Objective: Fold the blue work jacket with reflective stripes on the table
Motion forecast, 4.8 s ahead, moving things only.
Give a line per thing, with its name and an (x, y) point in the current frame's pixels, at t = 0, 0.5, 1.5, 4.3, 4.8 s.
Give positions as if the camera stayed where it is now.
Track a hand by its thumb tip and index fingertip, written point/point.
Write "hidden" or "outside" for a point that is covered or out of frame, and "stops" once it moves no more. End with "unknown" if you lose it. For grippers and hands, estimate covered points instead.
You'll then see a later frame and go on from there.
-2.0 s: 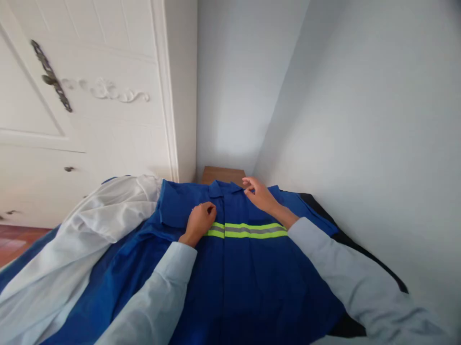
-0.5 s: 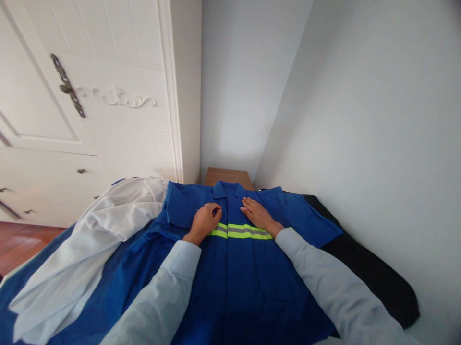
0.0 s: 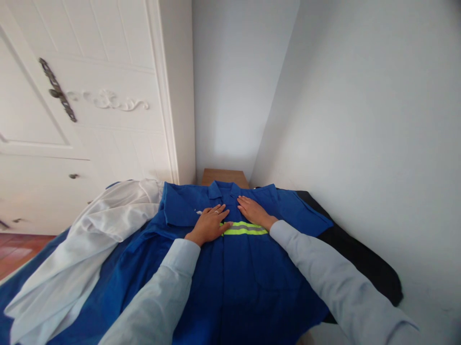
blue work jacket with reflective stripes: (226, 262) (226, 262) (227, 263) (224, 274) (223, 270)
left hand: (232, 223)/(229, 211) (231, 223)/(230, 211) (232, 223)/(231, 211) (121, 175)/(93, 176) (89, 220)/(96, 203)
right hand: (238, 207)/(236, 199) (240, 207)/(236, 200) (293, 201)/(290, 202) (331, 226)/(336, 231) unknown

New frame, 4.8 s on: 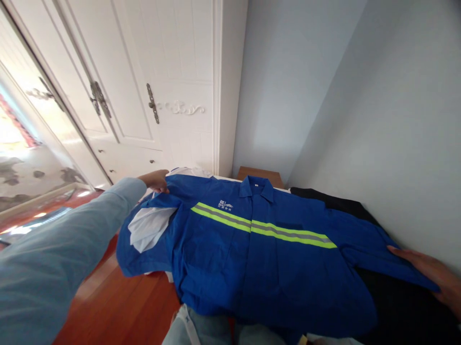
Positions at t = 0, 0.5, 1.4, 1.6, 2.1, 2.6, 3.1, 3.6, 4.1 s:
blue work jacket with reflective stripes: (249, 253) (246, 250) (242, 245) (243, 244) (243, 244) (242, 244) (248, 243) stops
left hand: (165, 187)/(169, 177) (236, 197)/(235, 186) (278, 222)/(275, 210) (278, 222)/(274, 209) (278, 224)/(274, 209) (279, 225)/(274, 208) (278, 225)/(274, 209) (275, 218)/(275, 202) (279, 222)/(277, 212)

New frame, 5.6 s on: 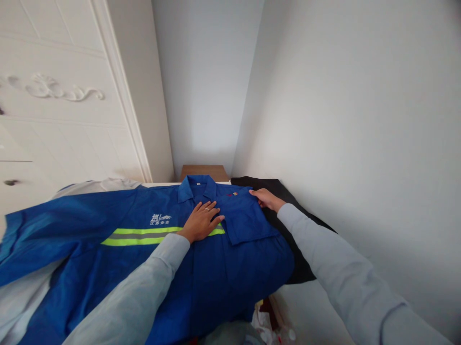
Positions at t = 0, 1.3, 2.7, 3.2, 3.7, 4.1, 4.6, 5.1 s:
right hand: (248, 192)/(254, 198) (268, 229)/(270, 230) (266, 218)/(269, 222) (246, 195)/(249, 195) (246, 191)/(249, 194) (262, 220)/(263, 222) (272, 227)/(273, 231) (274, 232)/(269, 231)

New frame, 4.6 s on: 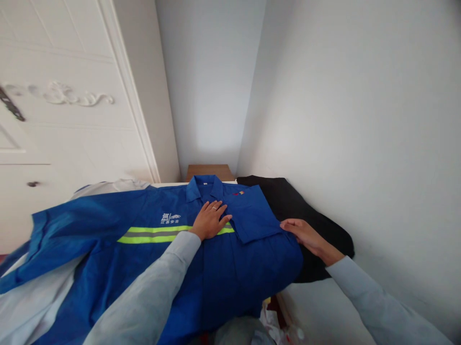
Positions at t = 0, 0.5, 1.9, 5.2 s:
left hand: (231, 216)/(227, 206) (231, 218)/(228, 207) (56, 215)/(33, 240) (116, 262)/(123, 254)

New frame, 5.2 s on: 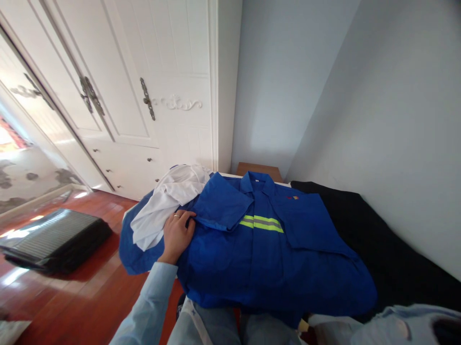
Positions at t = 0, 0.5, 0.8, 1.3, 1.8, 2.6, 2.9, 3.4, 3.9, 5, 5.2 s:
blue work jacket with reflective stripes: (252, 249) (251, 247) (249, 246) (241, 244) (239, 244) (252, 248) (251, 249) (252, 250) (251, 251) (252, 246) (250, 244)
left hand: (192, 218)/(195, 215) (190, 217)/(193, 210) (186, 212)/(189, 210) (179, 213)/(185, 208) (177, 215)/(187, 216) unknown

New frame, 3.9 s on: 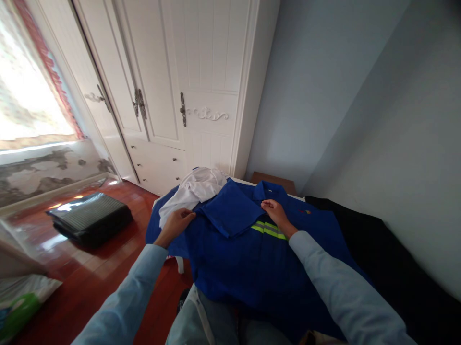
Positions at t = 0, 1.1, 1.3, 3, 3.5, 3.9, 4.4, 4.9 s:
blue work jacket with reflective stripes: (259, 255) (262, 248) (260, 246) (256, 255) (257, 266) (253, 265) (256, 266) (268, 269)
left hand: (196, 214)/(193, 217) (183, 249)/(181, 255) (181, 253)/(179, 258) (192, 292)/(189, 288) (183, 288)/(174, 300) unknown
right hand: (261, 204)/(261, 204) (257, 197)/(260, 192) (257, 195)/(260, 190) outside/(328, 335) outside outside outside (243, 296)/(236, 291)

